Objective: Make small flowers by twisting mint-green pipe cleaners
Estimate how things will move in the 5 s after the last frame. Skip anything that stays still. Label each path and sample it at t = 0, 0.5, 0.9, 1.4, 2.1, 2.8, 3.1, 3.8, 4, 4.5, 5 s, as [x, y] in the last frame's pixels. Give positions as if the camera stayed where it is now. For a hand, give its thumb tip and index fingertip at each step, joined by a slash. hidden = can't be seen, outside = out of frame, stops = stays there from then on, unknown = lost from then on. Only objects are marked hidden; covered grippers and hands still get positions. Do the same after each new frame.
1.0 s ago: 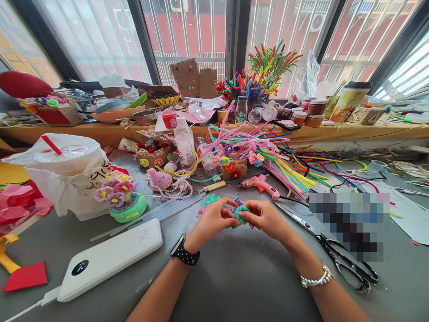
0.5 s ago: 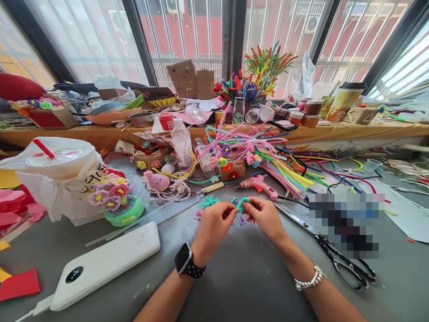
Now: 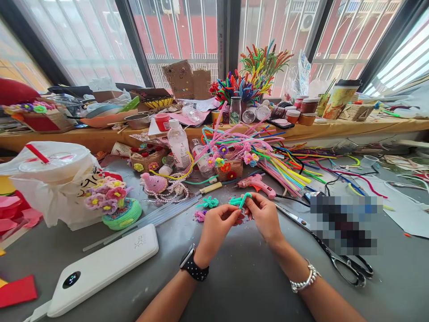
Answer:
mint-green pipe cleaner: [239, 201] [239, 202] [238, 205] [237, 220] [249, 224] [247, 216] [245, 212] [243, 210] [242, 213] stops
left hand: [242, 211]/[243, 213] [242, 212]/[243, 213] [237, 210]/[239, 210] [235, 218]/[239, 220] [250, 222]/[249, 218] [249, 224]/[245, 214] [247, 220]/[240, 213] [243, 215]/[242, 214] [238, 216]/[240, 216] [236, 211]/[239, 210] [231, 210]/[237, 210]
right hand: [244, 197]/[242, 201] [244, 198]/[241, 201] [242, 202]/[242, 205] [239, 216]/[241, 223] [249, 219]/[249, 224] [246, 217]/[247, 221] [243, 212]/[245, 216] [241, 209]/[242, 212] [240, 212]/[239, 213] [238, 207]/[237, 211] [240, 206]/[237, 209]

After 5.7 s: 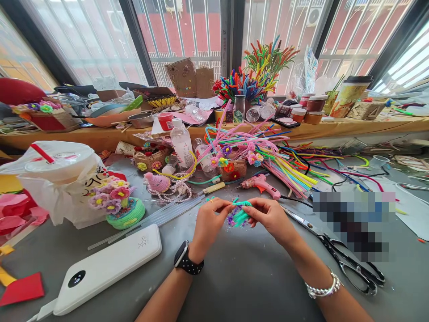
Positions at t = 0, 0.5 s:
left hand: [234, 205]/[236, 208] [239, 210]/[243, 216]

